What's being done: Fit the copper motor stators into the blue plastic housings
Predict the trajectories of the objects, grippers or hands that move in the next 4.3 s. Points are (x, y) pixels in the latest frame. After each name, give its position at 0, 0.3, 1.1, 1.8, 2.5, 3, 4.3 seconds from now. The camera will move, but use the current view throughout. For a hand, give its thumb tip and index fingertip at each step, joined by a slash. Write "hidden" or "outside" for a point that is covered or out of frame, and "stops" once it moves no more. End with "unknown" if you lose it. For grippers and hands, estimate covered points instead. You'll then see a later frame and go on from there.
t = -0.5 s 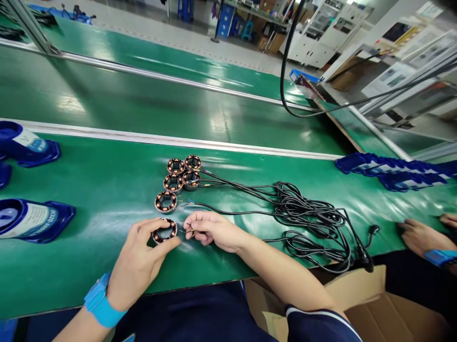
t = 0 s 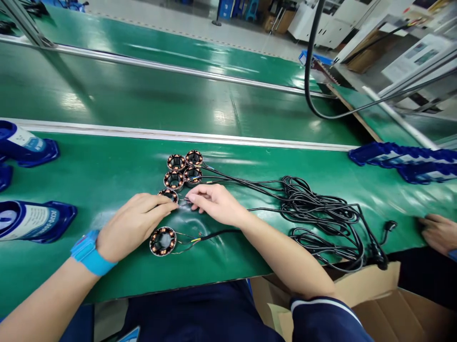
copper motor stator with black cord: (169, 198) (166, 215) (163, 218) stops
copper motor stator with black cord: (174, 180) (174, 180) (172, 187) (169, 196) stops
copper motor stator with black cord: (192, 176) (192, 176) (192, 176) (193, 176) (189, 183) (186, 188) (186, 188)
left hand: (164, 214)/(178, 207) (158, 227)/(179, 228) (166, 198)/(183, 196) (183, 187)/(189, 184) (179, 189)/(200, 194) (175, 174)/(181, 170) (191, 159)/(197, 152)
right hand: (190, 197)/(187, 201) (195, 208)/(190, 210) (213, 192)/(213, 192) (214, 195)/(209, 182) (210, 181)/(207, 185) (220, 179)/(219, 176) (219, 168)/(214, 166)

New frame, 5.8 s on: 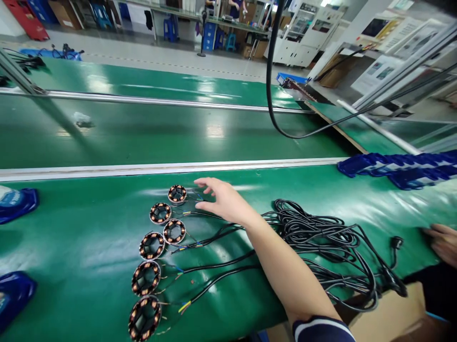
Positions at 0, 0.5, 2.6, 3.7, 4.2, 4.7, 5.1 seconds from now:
copper motor stator with black cord: (174, 232) (174, 232) (174, 232) (174, 232) (174, 232) (171, 217) (179, 204)
copper motor stator with black cord: (161, 214) (161, 214) (161, 214) (191, 200) (205, 195) (212, 185) (212, 185)
copper motor stator with black cord: (177, 195) (179, 193) (235, 170) stops
blue plastic housing: (13, 296) (103, 213) (232, 176) stops
blue plastic housing: (14, 203) (14, 203) (57, 194) (189, 204) (202, 202) (210, 190) (210, 190)
blue plastic housing: hidden hidden hidden hidden outside (61, 223) (169, 221)
right hand: (198, 204)/(196, 181) (181, 208)/(181, 187) (170, 221)/(168, 201) (188, 217)/(194, 191) (202, 205)/(205, 186) (159, 231)/(169, 221) (185, 222)/(178, 205)

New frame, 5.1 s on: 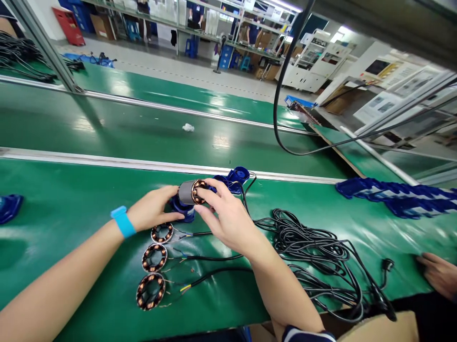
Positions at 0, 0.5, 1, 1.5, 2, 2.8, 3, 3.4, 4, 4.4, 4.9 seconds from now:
copper motor stator with black cord: (154, 257) (154, 257) (154, 257) (154, 257) (154, 257) (154, 257) (154, 257) (154, 257) (163, 244) (169, 244) (170, 238)
copper motor stator with black cord: (162, 232) (162, 232) (162, 232) (163, 231) (185, 224) (188, 231) (184, 232) (202, 223) (210, 210) stops
copper motor stator with black cord: (193, 193) (201, 206) (194, 201) (197, 188) stops
blue plastic housing: (181, 207) (198, 211) (191, 206) (195, 193) stops
blue plastic housing: outside outside outside (80, 218) (175, 230) (186, 236) (181, 236) (200, 228) (208, 216) stops
blue plastic housing: outside outside outside outside outside outside outside outside (91, 256) (167, 259) (164, 250)
left hand: (181, 216)/(183, 192) (179, 205)/(184, 199) (73, 195)/(47, 169) (90, 225)/(82, 198) (185, 250)/(184, 214) (192, 256)/(192, 207) (173, 243)/(175, 200) unknown
right hand: (196, 207)/(191, 194) (197, 220)/(198, 195) (189, 210)/(194, 192) (159, 243)/(161, 235) (185, 238)/(183, 223) (192, 251)/(189, 218) (177, 254)/(187, 226) (198, 234)/(203, 213) (156, 262)/(156, 246) (168, 261)/(165, 233) (160, 254)/(165, 231)

